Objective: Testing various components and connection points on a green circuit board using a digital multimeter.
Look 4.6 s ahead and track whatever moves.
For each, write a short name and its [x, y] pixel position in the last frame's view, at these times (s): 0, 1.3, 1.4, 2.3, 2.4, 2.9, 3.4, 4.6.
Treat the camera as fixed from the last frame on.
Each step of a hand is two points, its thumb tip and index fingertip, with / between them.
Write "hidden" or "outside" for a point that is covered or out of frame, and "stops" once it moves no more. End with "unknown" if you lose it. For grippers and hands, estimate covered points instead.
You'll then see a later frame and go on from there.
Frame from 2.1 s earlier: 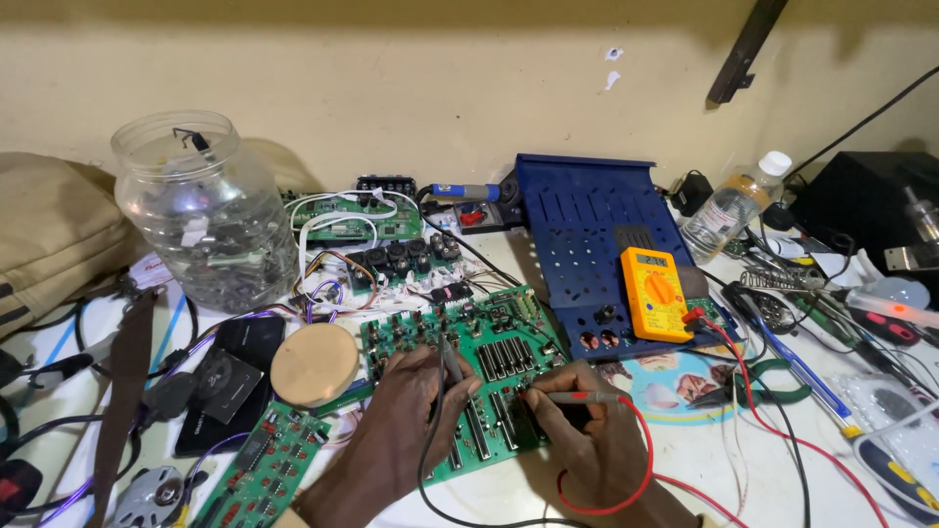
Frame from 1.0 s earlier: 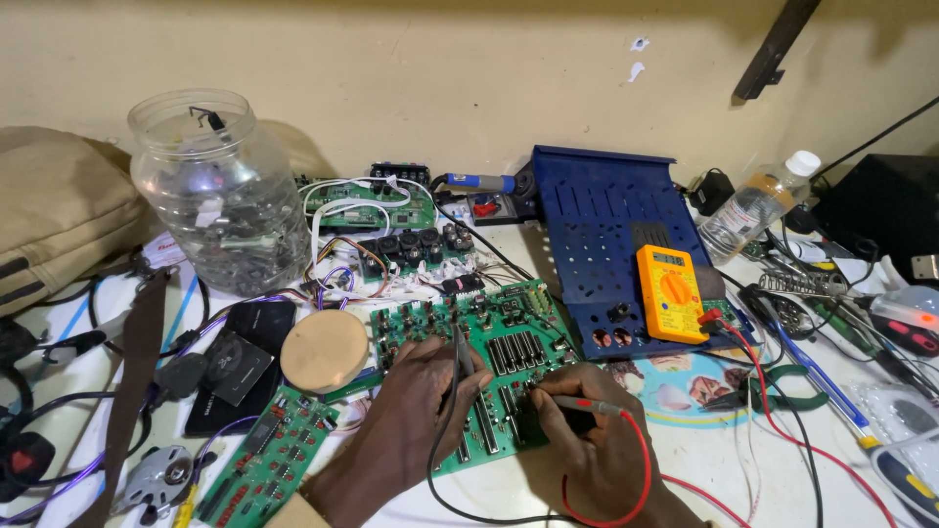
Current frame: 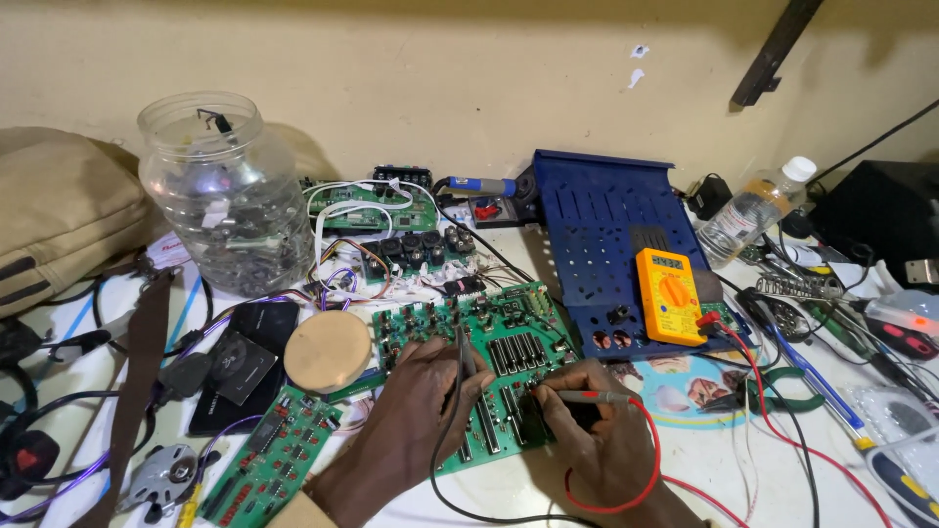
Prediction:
multimeter probe with red lead: [584, 396] [587, 406] [576, 413] [541, 460] [538, 462] [543, 459] [546, 457] [554, 455]
left hand: [482, 378]/[486, 387] [482, 375]/[484, 389] [483, 376]/[485, 390] [486, 396]/[496, 389] [491, 389]/[493, 391] [485, 392]/[492, 393] [491, 381]/[490, 384] [487, 381]/[487, 388]
right hand: [543, 393]/[543, 394] [542, 399]/[541, 392] [537, 402]/[535, 392] [514, 429]/[514, 415] [517, 434]/[514, 416] [516, 435]/[517, 420] [513, 430]/[513, 416] [517, 423]/[519, 425]

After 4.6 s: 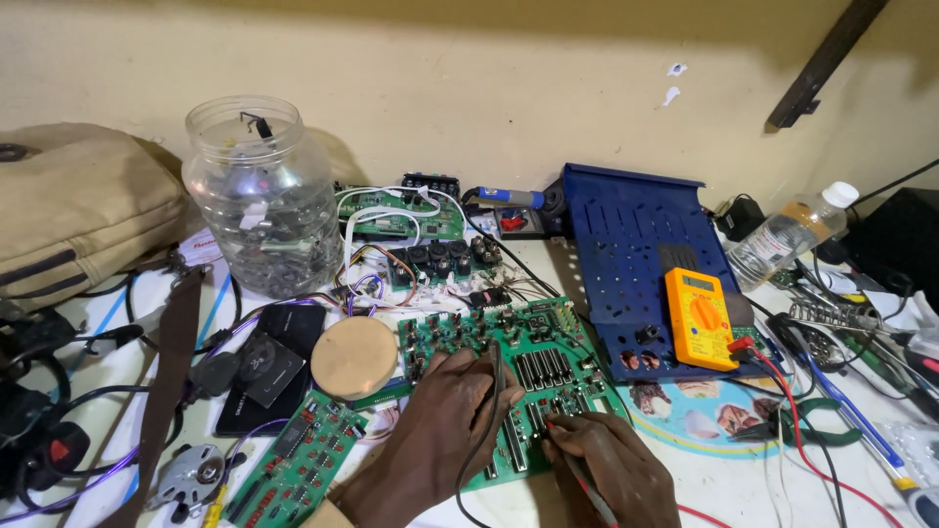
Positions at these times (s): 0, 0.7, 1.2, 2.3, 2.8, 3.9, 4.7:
multimeter probe with red lead: [582, 481] [570, 484] [581, 484] [629, 421] [617, 411] [615, 415] [614, 419]
right hand: [545, 445]/[547, 447] [540, 451]/[545, 446] [546, 448]/[550, 451] [584, 409]/[583, 419] [572, 402]/[585, 424] [570, 405]/[587, 427] [573, 410]/[567, 424]

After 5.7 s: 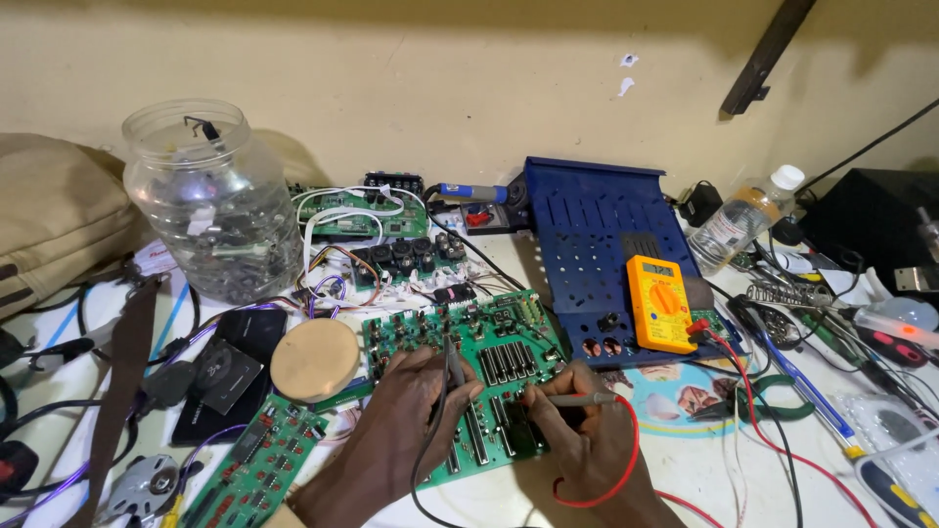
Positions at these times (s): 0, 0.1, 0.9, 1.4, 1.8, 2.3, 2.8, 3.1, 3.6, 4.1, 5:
multimeter probe with red lead: [575, 399] [573, 399] [577, 399] [578, 398] [580, 395] [581, 392] [571, 399] [568, 396] [564, 393] [566, 382] [582, 374]
right hand: [529, 394]/[543, 411] [537, 405]/[525, 397] [532, 390]/[539, 411] [532, 390]/[543, 410] [533, 387]/[541, 413] [531, 385]/[543, 409] [526, 390]/[544, 412] [526, 386]/[548, 413] [524, 384]/[550, 409] [522, 383]/[544, 400] [536, 376]/[552, 399]

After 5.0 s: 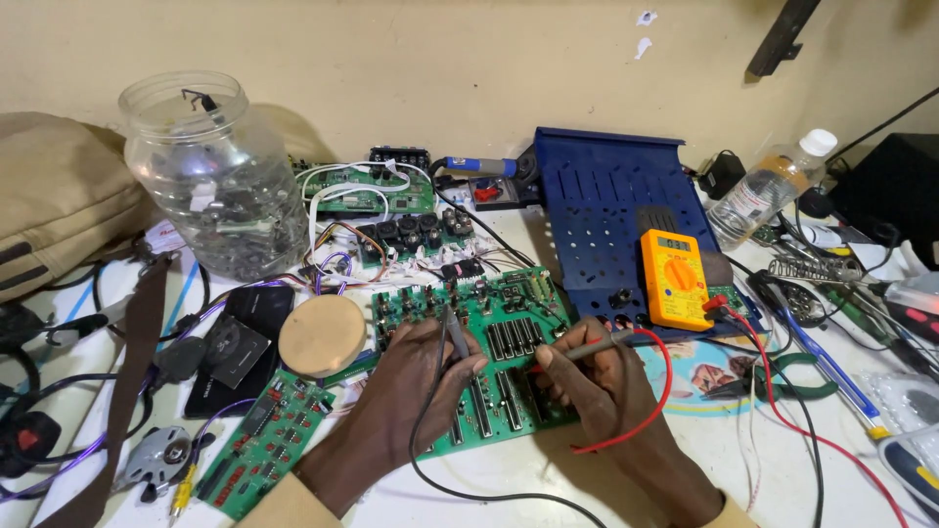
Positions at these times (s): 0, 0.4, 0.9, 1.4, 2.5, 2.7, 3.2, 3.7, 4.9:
multimeter probe with red lead: [590, 348] [579, 360] [576, 363] [578, 363] [578, 364] [582, 363] [575, 364] [563, 431] [532, 441]
right hand: [542, 349]/[558, 373] [532, 362]/[544, 379] [536, 364]/[539, 376] [534, 366]/[538, 375] [532, 364]/[546, 384] [535, 363]/[542, 380] [529, 362]/[543, 377] [527, 401]/[528, 383] [515, 417]/[507, 397]

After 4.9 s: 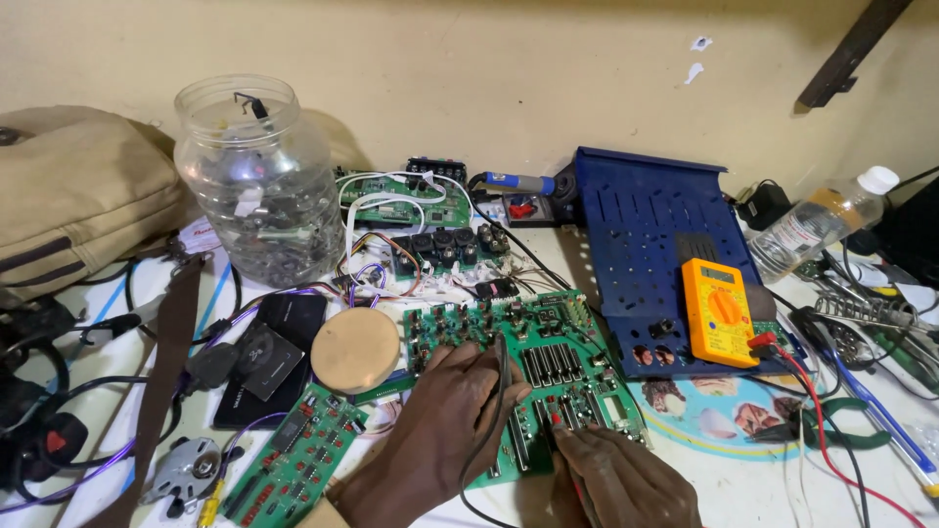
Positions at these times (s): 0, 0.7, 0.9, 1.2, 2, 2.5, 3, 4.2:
multimeter probe with red lead: [578, 483] [575, 476] [577, 476] [586, 478] [585, 479] [590, 476] [596, 477] [641, 407]
right hand: [559, 455]/[552, 433] [560, 454]/[550, 433] [556, 449]/[551, 432] [558, 447]/[556, 434] [557, 450]/[556, 442] [567, 455]/[558, 436] [575, 449]/[558, 442] [607, 406]/[601, 411]

